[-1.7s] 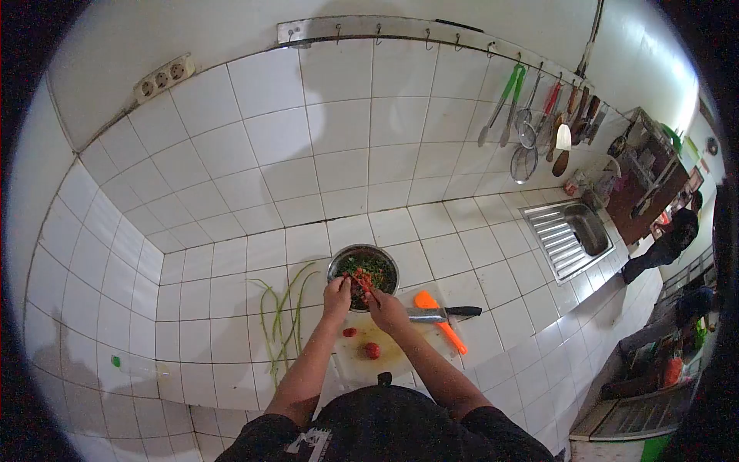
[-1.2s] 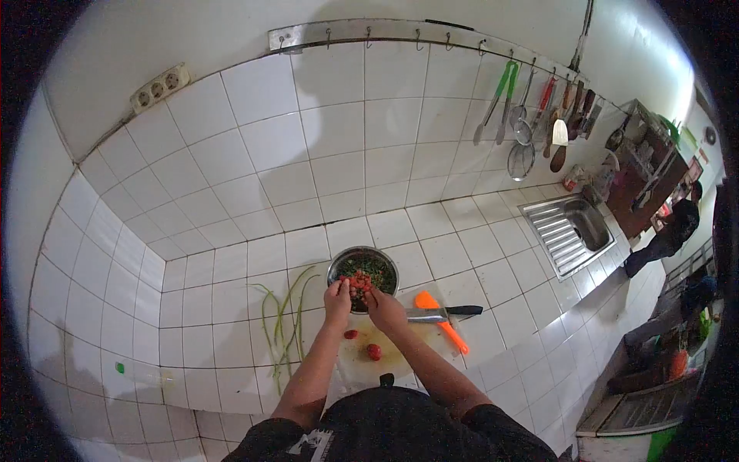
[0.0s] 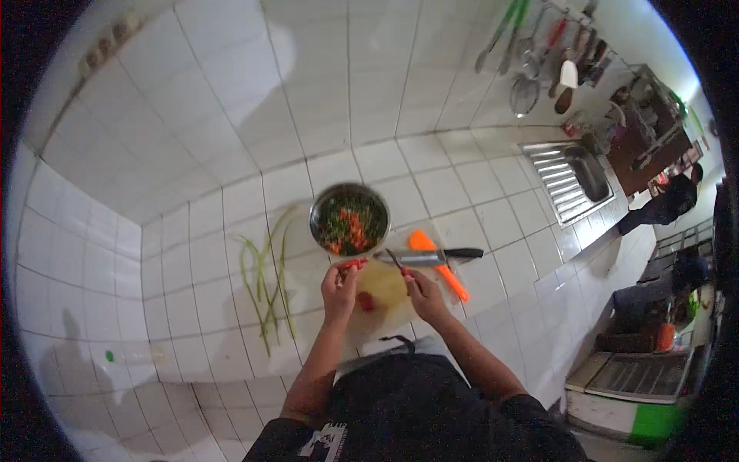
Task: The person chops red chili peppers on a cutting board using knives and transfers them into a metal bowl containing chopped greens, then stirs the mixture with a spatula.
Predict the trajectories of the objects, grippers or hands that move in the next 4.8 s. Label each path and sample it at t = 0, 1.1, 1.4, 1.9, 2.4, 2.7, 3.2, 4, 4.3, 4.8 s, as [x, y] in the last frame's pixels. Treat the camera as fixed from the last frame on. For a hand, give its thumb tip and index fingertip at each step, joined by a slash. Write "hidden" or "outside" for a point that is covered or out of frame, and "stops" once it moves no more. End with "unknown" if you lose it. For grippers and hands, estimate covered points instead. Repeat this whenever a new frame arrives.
red utility knife: [401, 268] [406, 280] [407, 282] [393, 265] [382, 237] [383, 228] [383, 221] [377, 223] [374, 225] [375, 230]
narrow red pepper piece: [351, 266] [368, 284] stops
large red pepper piece: [366, 301] [367, 299] [367, 297] [368, 275] [359, 240] [362, 224] [362, 219] [357, 217] [356, 214] [351, 219]
left hand: [350, 265]/[351, 264] [377, 311]/[361, 302] [373, 304]/[358, 301] [363, 280]/[356, 273] [357, 243]/[351, 237] [360, 227]/[355, 220] [357, 220]/[354, 217] [353, 219]/[352, 215] [353, 215]/[355, 212] [349, 220]/[351, 217]
right hand: [408, 277]/[404, 273] [411, 289]/[408, 283] [412, 289]/[408, 284] [402, 272]/[400, 274] [387, 243]/[387, 241] [388, 232]/[387, 229] [388, 226]/[391, 228] [382, 227]/[385, 234] [379, 226]/[380, 236] [377, 226]/[376, 239]

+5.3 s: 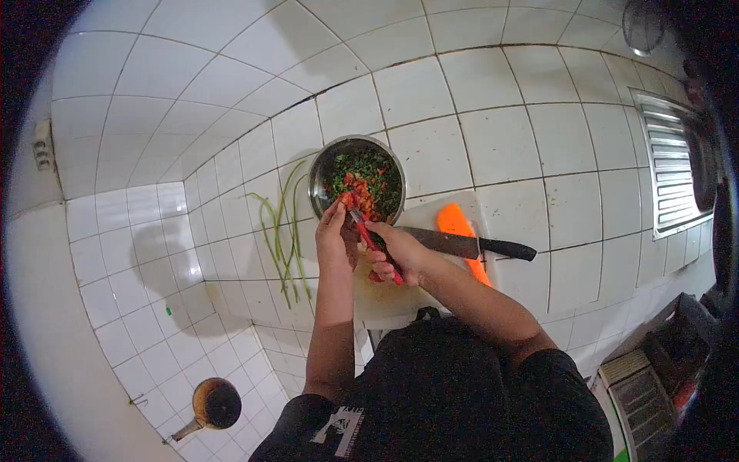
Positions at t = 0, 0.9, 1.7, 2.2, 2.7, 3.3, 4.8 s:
red utility knife: [368, 238] [375, 236] [389, 251] [370, 265] [368, 211] [365, 221] [364, 220]
large red pepper piece: [348, 201] [348, 209] [362, 280] [366, 283] [342, 228] [334, 200] [326, 214]
left hand: [341, 204]/[345, 196] [344, 211]/[340, 204] [353, 280]/[353, 270] [357, 284]/[361, 276] [332, 237]/[338, 226] [324, 205]/[333, 198] [317, 218]/[323, 212]
right hand: [368, 222]/[364, 244] [375, 221]/[372, 239] [386, 278]/[391, 262] [371, 286]/[374, 267] [362, 229]/[370, 218] [366, 234]/[373, 217] [359, 226]/[375, 218]

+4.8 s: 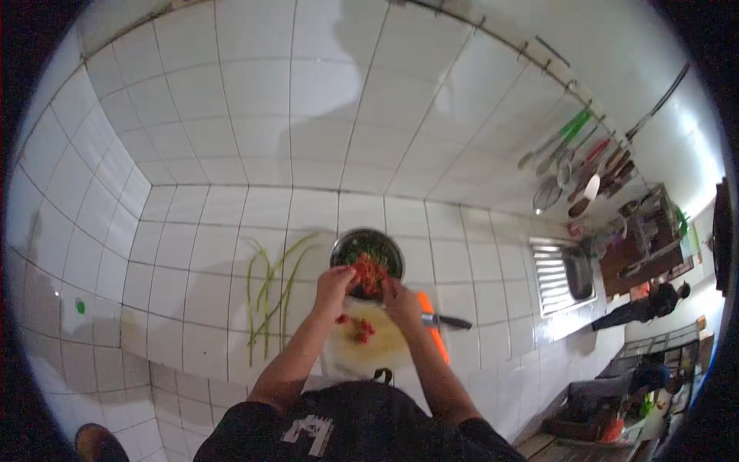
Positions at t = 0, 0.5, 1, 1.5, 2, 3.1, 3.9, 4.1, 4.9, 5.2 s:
red utility knife: [385, 283] [407, 323] [402, 323] [393, 303] [409, 262] [381, 272] [379, 269] [378, 271] [376, 280] [379, 282]
large red pepper piece: [359, 271] [352, 338] [358, 316] [364, 293] hidden [367, 270] [363, 262] stops
left hand: [353, 271]/[354, 271] [345, 344]/[342, 333] [361, 342]/[368, 331] [360, 292]/[362, 290] [362, 268]/[358, 266] [361, 267]/[363, 263] [356, 260]/[357, 258] stops
right hand: [385, 284]/[388, 284] [410, 330]/[407, 328] [406, 329]/[403, 329] [392, 307]/[389, 304] [401, 266]/[403, 264] [383, 283]/[384, 273] [381, 289]/[387, 262] [379, 290]/[387, 262] [378, 289]/[381, 271] [379, 291]/[385, 270]

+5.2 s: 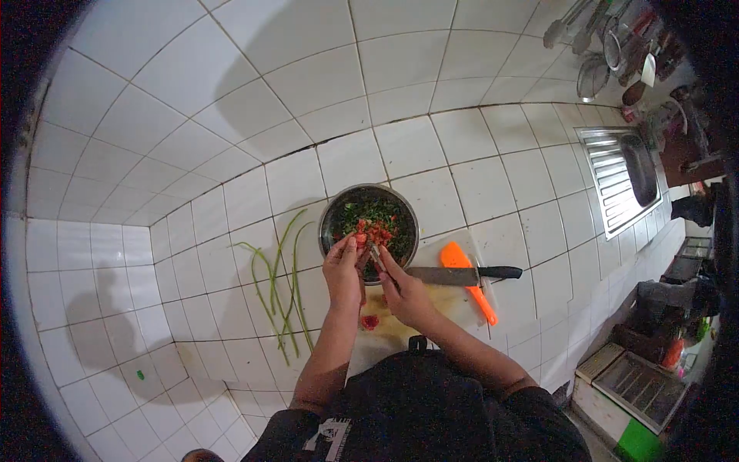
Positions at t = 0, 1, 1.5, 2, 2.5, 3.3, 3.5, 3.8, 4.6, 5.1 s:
red utility knife: [380, 263] [378, 279] [381, 273] [384, 258] [389, 252] [385, 267] [385, 264] [400, 277] [429, 303] [422, 242]
large red pepper piece: [360, 239] [362, 244] [360, 254] [373, 244] [378, 248] [363, 255] [363, 254] [353, 261] [369, 331] [372, 345]
left hand: [351, 240]/[354, 235] [359, 251]/[358, 246] [352, 259]/[351, 252] [369, 242]/[361, 237] [371, 247]/[362, 244] [357, 252]/[352, 250] [356, 252]/[351, 250] [338, 264]/[336, 261] [371, 341]/[365, 333] [371, 350]/[367, 342]
right hand: [383, 275]/[385, 245] [390, 272]/[373, 263] [401, 267]/[384, 260] [399, 268]/[394, 240] [410, 269]/[400, 241] [405, 294]/[393, 256] [409, 295]/[395, 255] [406, 293]/[392, 255] [432, 331]/[433, 312] [406, 286]/[407, 266]

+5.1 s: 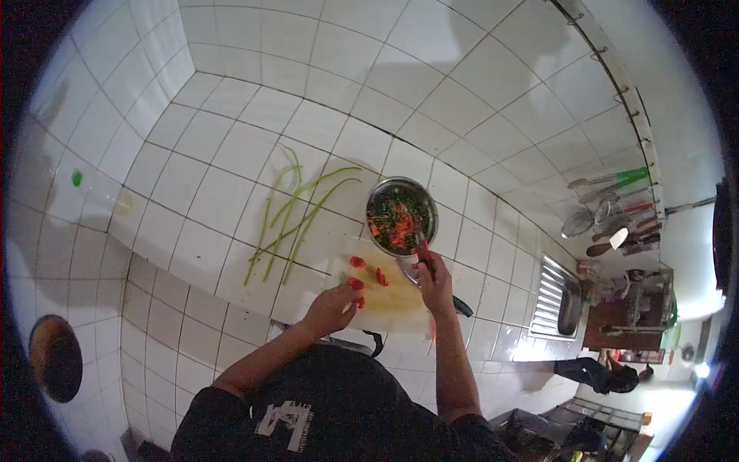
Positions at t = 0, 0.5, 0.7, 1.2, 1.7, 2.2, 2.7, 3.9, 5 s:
red utility knife: [424, 251] [473, 276] [471, 273] [480, 266] stops
large black-handled kitchen knife: [454, 303] [454, 303] [454, 303] [442, 293] [447, 327] [447, 327] [444, 322] [429, 322] [425, 314]
orange spatula: [437, 297] [437, 297] [437, 297] [437, 297] [449, 295] [473, 302] stops
large red pepper piece: [359, 301] [363, 303] [363, 304] [367, 301] [385, 310] [410, 306] stops
left hand: [355, 306]/[357, 296] [356, 312]/[364, 297] [351, 312]/[358, 297] [361, 312]/[364, 296] [389, 314]/[386, 304] [410, 314]/[410, 299] [409, 309]/[409, 299] [413, 310]/[411, 306] [408, 311]/[408, 307]
right hand: [418, 266]/[423, 254] [474, 289]/[479, 285] [466, 300]/[473, 288] [456, 322]/[461, 314] [439, 352]/[448, 344] [442, 351]/[448, 341] [439, 349]/[447, 328] [425, 364]/[433, 341] [420, 352]/[433, 326]

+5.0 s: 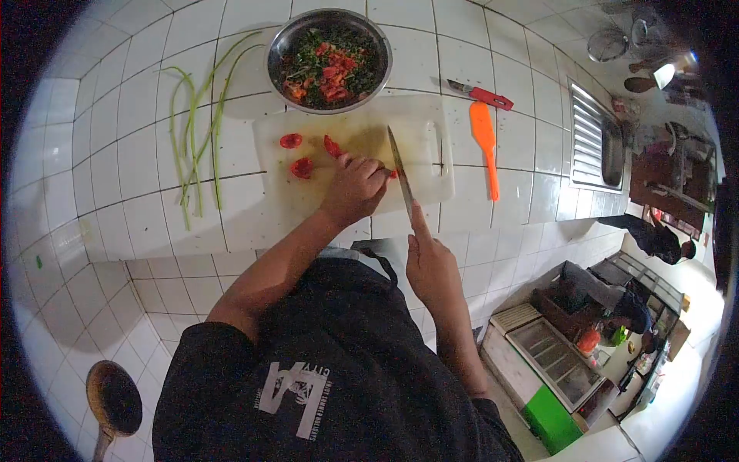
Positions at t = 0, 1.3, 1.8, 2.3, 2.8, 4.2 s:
large black-handled kitchen knife: [404, 185] [401, 184] [391, 156] [396, 179] [388, 153] [392, 170]
right hand: [412, 242]/[422, 199] [409, 250]/[419, 205] [395, 206]/[405, 169] [404, 243]/[417, 197] [389, 208]/[403, 167] [398, 236]/[410, 188]

